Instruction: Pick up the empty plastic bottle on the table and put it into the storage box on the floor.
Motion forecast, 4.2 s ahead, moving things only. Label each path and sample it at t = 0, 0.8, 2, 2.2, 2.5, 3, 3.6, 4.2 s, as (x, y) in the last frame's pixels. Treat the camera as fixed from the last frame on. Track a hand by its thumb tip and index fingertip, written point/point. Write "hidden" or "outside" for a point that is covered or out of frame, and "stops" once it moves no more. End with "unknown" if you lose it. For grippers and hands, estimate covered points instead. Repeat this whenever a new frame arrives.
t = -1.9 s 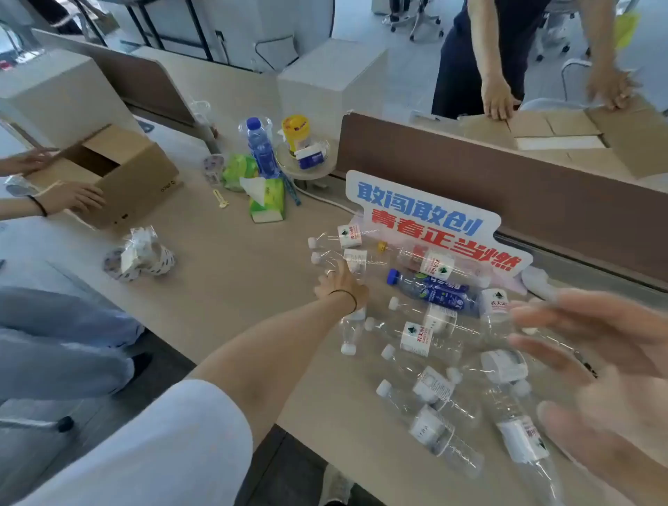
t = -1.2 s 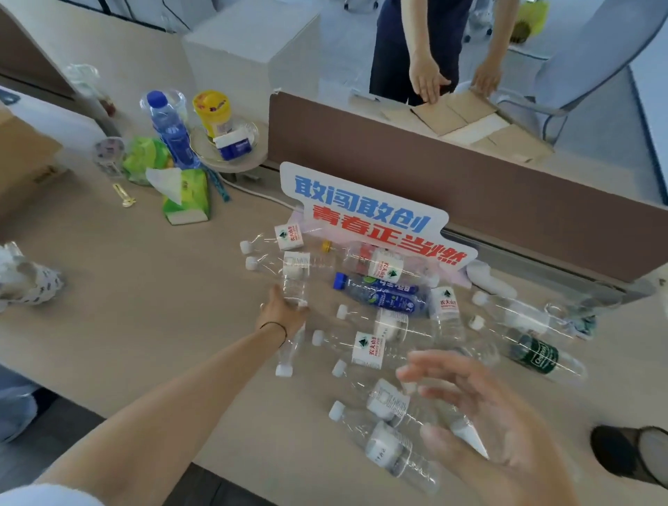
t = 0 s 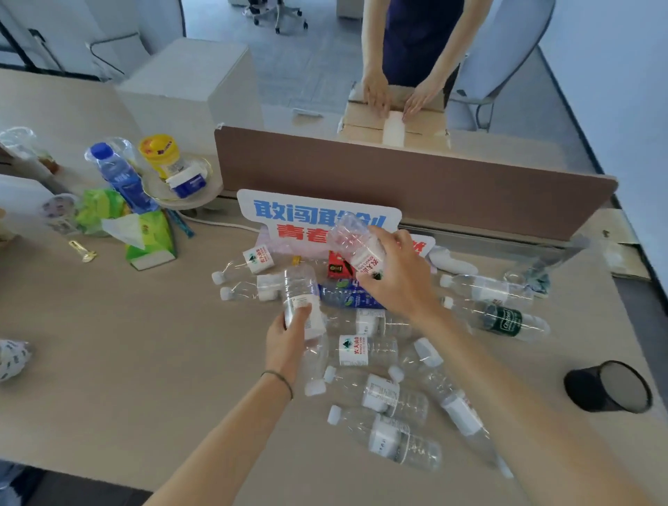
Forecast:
clear bottle with red-white label: (307, 326) (535, 412) outside outside stops
clear bottle with red-white label: (367, 257) outside hidden hidden outside stops
left hand: (310, 305)/(307, 303) outside outside outside outside outside (514, 445)/(494, 406) (400, 455)/(389, 418)
right hand: (360, 274)/(369, 228) outside outside outside outside outside (574, 453)/(565, 420) (455, 418)/(468, 381)

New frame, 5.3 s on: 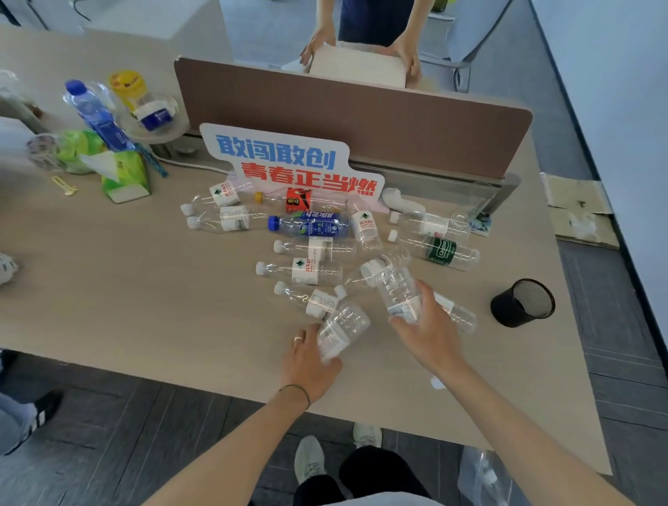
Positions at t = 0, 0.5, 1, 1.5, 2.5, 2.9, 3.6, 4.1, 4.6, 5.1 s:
clear bottle with red-white label: (333, 338) (418, 339) (595, 423) (666, 474) outside hidden hidden hidden hidden hidden
clear bottle with red-white label: (408, 315) (522, 361) outside outside hidden hidden hidden hidden hidden hidden
clear bottle with red-white label: (319, 304) (319, 304) (319, 304) (319, 304) (319, 304) (319, 304) (319, 304) (320, 305) (338, 310) (336, 307)
clear bottle with red-white label: (447, 308) (447, 308) (447, 308) (447, 308) (447, 308) (447, 308) (447, 308) (431, 301) (430, 303) (427, 309)
left hand: (336, 360)/(325, 331) (447, 360)/(423, 343) (644, 449)/(613, 423) outside outside outside/(659, 418) (392, 322)/(397, 285) (315, 324)/(328, 286) (348, 324)/(341, 297) (364, 301)/(344, 296)
right hand: (392, 315)/(414, 281) (509, 341)/(533, 330) outside outside outside outside (468, 330)/(473, 294) (418, 296)/(416, 269) (424, 301)/(421, 276) (422, 314)/(425, 289)

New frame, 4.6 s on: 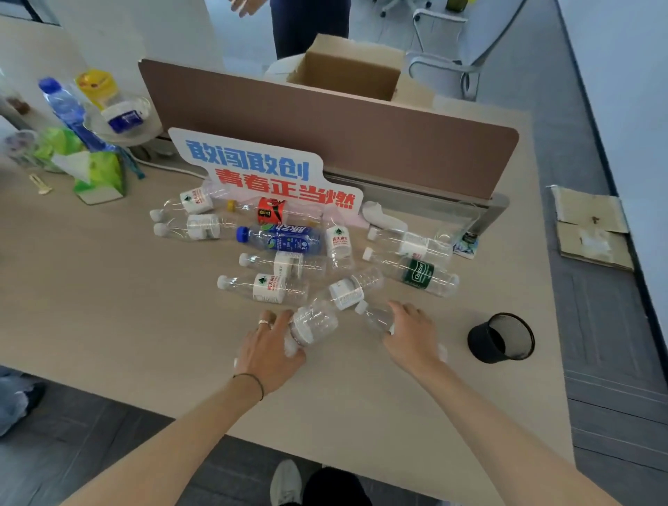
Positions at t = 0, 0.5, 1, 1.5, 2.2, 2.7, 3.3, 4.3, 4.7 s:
clear bottle with red-white label: (296, 334) (290, 334) (315, 359) (440, 453) outside outside hidden hidden hidden
clear bottle with red-white label: (402, 331) (400, 335) (422, 370) outside outside outside hidden hidden hidden
left hand: (301, 353)/(297, 323) (315, 332)/(297, 324) (344, 378)/(324, 360) (481, 501)/(457, 465) outside outside outside (330, 417)/(330, 377) (285, 342)/(285, 313)
right hand: (389, 332)/(389, 303) (389, 344)/(396, 316) (400, 388)/(423, 364) outside outside outside outside (408, 416)/(413, 377) (353, 324)/(354, 295)

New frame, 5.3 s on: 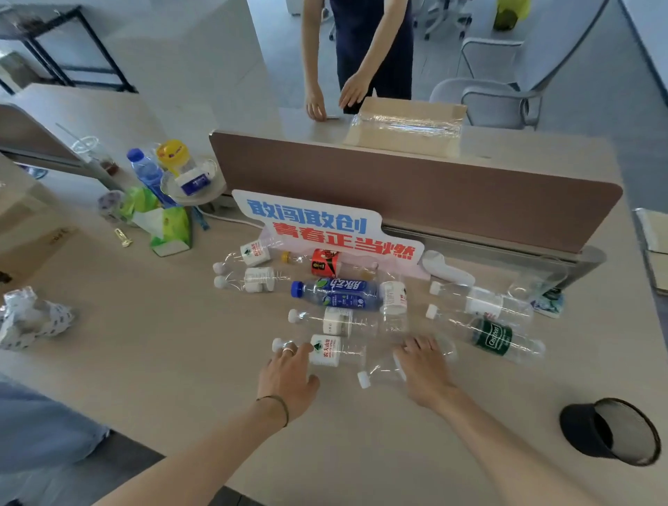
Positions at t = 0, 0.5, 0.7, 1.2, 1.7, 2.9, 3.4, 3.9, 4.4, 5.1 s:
clear bottle with red-white label: (324, 351) (325, 365) (328, 381) (403, 399) outside outside hidden hidden hidden hidden
clear bottle with white label: (409, 363) (424, 382) (425, 392) (508, 485) outside hidden hidden hidden hidden hidden
left hand: (313, 373)/(312, 347) (322, 385)/(337, 350) (330, 393)/(340, 364) (406, 434)/(404, 391) outside outside outside outside outside/(449, 497) (291, 409)/(296, 384)
right hand: (416, 394)/(407, 368) (418, 409)/(415, 370) (419, 416)/(416, 376) (471, 479)/(514, 477) outside outside outside outside outside (364, 383)/(352, 361)

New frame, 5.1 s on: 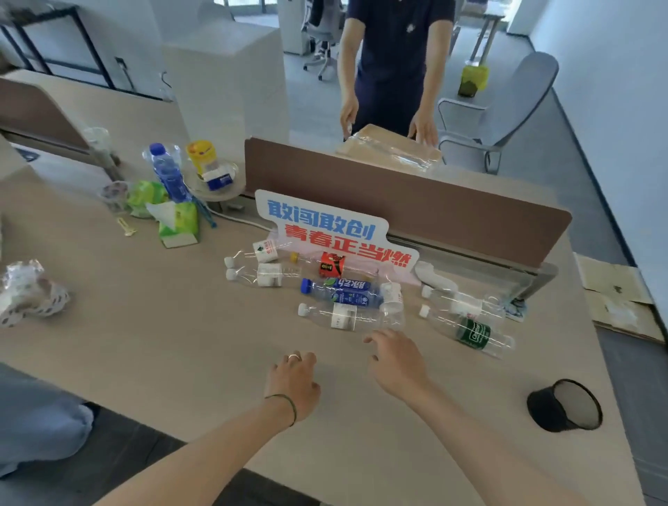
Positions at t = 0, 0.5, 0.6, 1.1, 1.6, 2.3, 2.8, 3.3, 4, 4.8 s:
clear bottle with white label: (342, 317) (339, 315) (341, 323) (376, 316) (407, 320) (411, 310) (514, 409) outside outside hidden
blue-label bottle with blue cap: (342, 292) (342, 292) (342, 292) (342, 292) (339, 307) (348, 310) (419, 378) outside outside outside
left hand: (311, 380)/(312, 361) (277, 354)/(278, 338) (270, 353)/(271, 337) (304, 320)/(310, 300) (338, 313)/(350, 286) (358, 312)/(350, 293) (443, 397)/(436, 369) outside outside outside
right hand: (378, 355)/(365, 339) (340, 324)/(333, 303) (338, 335)/(332, 308) (369, 324)/(371, 297) (396, 329)/(406, 302) (388, 308)/(414, 291) (485, 404)/(517, 401) outside outside outside

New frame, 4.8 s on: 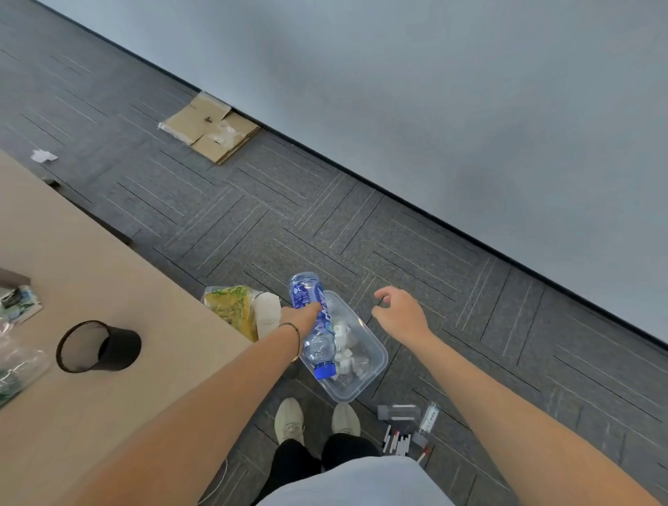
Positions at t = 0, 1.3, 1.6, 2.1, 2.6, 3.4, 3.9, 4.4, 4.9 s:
blue-label bottle with blue cap: (314, 323) (324, 360) (324, 360) (324, 360) hidden hidden hidden hidden hidden
clear bottle with green label: (10, 382) (10, 382) (10, 382) (10, 382) outside (37, 370) (63, 345) (37, 351) (85, 358)
left hand: (320, 306)/(308, 315) (138, 448)/(130, 416) outside outside outside outside outside outside outside
right hand: (375, 308)/(374, 296) (193, 397)/(181, 378) outside/(50, 488) outside outside outside outside outside outside

